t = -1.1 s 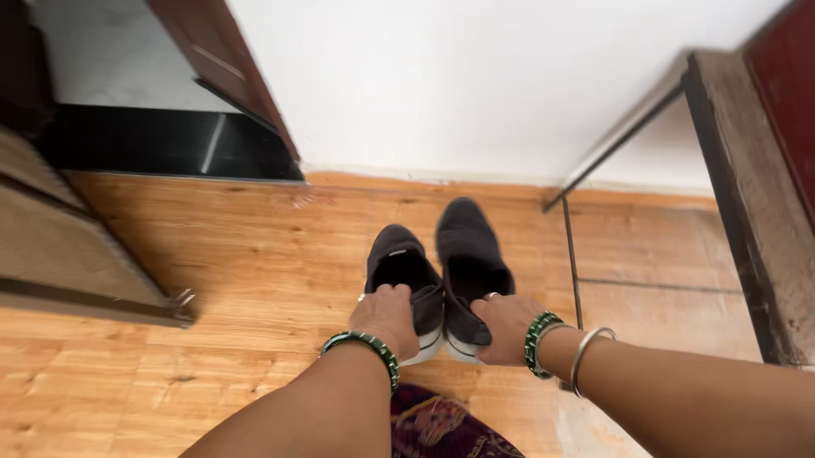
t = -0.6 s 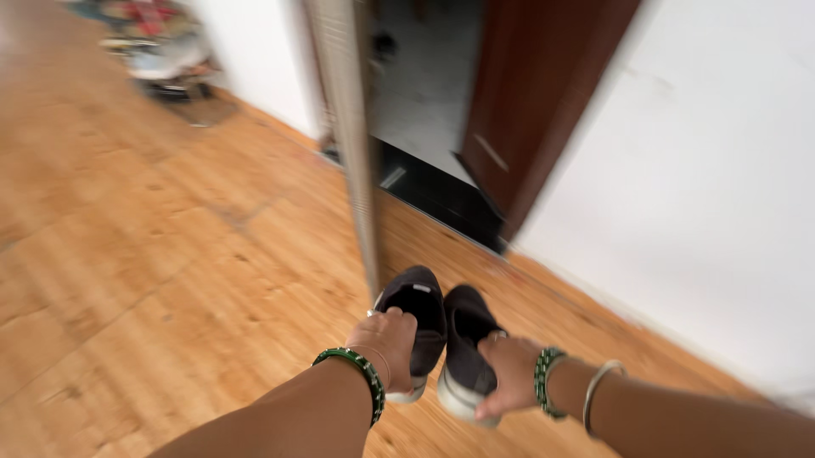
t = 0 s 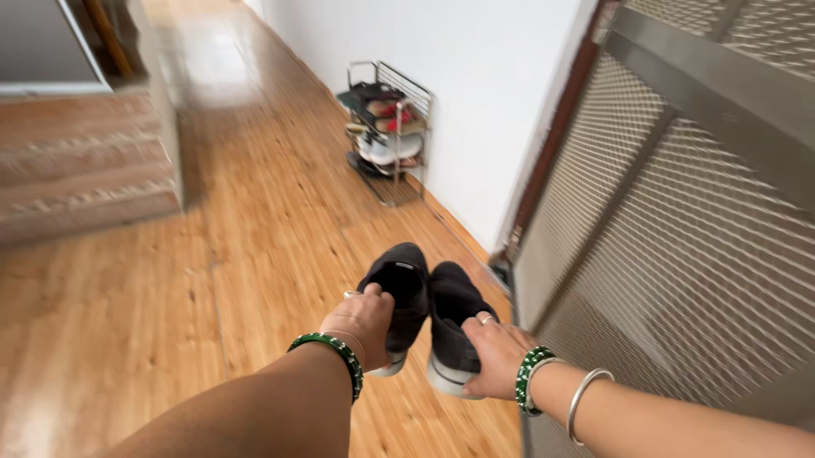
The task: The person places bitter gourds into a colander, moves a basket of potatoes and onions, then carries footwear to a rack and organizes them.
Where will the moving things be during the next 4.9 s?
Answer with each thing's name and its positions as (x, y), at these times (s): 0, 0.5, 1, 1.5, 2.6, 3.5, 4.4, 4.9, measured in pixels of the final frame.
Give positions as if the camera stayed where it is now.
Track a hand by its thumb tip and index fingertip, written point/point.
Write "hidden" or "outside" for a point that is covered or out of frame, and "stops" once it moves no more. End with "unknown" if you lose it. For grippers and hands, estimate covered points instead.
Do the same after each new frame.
black slip-on shoe with white sole: (396, 299) (325, 112) (317, 33) (321, 2) (343, 17) (340, 21) hidden hidden
black slip-on shoe with white sole: (457, 322) (360, 122) (337, 47) (338, 12) (353, 15) (346, 23) hidden hidden
left hand: (388, 364)/(376, 311) (319, 147)/(314, 122) (309, 54)/(307, 39) (308, 17)/(311, 9) (328, 23)/(332, 22) (327, 27)/(332, 26) (332, 12)/outside (379, 25)/(397, 8)
right hand: (467, 387)/(474, 336) (361, 151)/(370, 131) (333, 65)/(342, 54) (334, 25)/(342, 17) (336, 24)/(342, 22) (330, 28)/(338, 28) (329, 16)/(339, 13) (355, 32)/(370, 31)

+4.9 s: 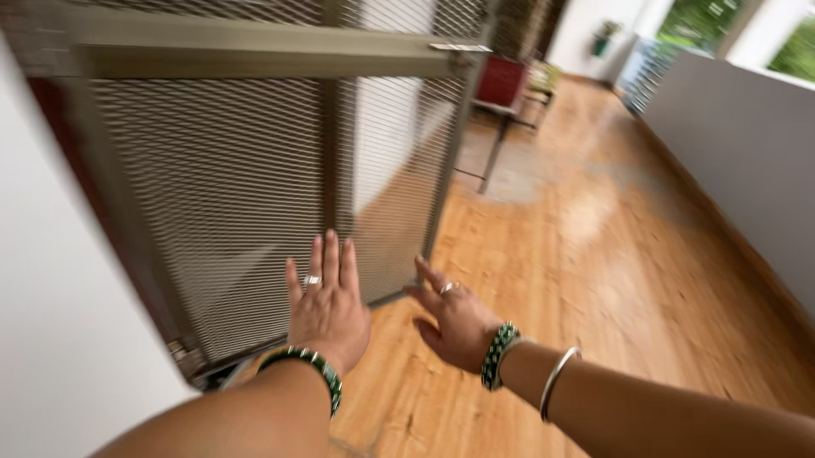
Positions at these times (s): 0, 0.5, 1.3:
left hand: (358, 294)/(344, 236) (594, 174)/(594, 142) (629, 92)/(628, 76)
right hand: (421, 322)/(410, 286) (627, 179)/(622, 166) (657, 105)/(661, 98)

